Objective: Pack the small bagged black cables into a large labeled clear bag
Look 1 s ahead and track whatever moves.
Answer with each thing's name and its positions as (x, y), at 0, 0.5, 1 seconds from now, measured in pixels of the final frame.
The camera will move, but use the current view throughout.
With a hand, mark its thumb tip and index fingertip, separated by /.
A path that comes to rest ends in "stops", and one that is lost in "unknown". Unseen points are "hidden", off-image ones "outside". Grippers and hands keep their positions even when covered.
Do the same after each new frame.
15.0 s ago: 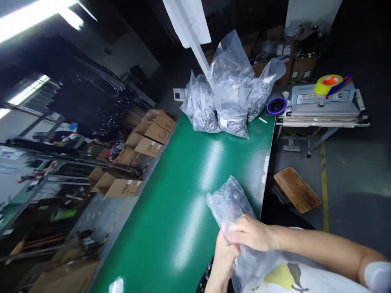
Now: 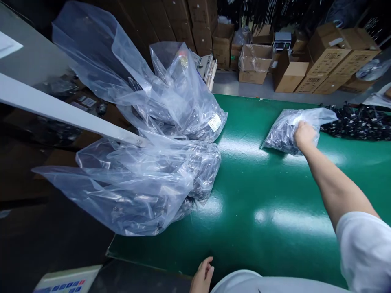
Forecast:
clear labeled bag of black cables: (293, 132) (288, 125) (293, 128)
left hand: (210, 265)/(212, 259) (215, 256)/(217, 251) (202, 260)/(206, 253)
right hand: (301, 127)/(300, 125) (295, 124)/(293, 120) (298, 118)/(307, 117)

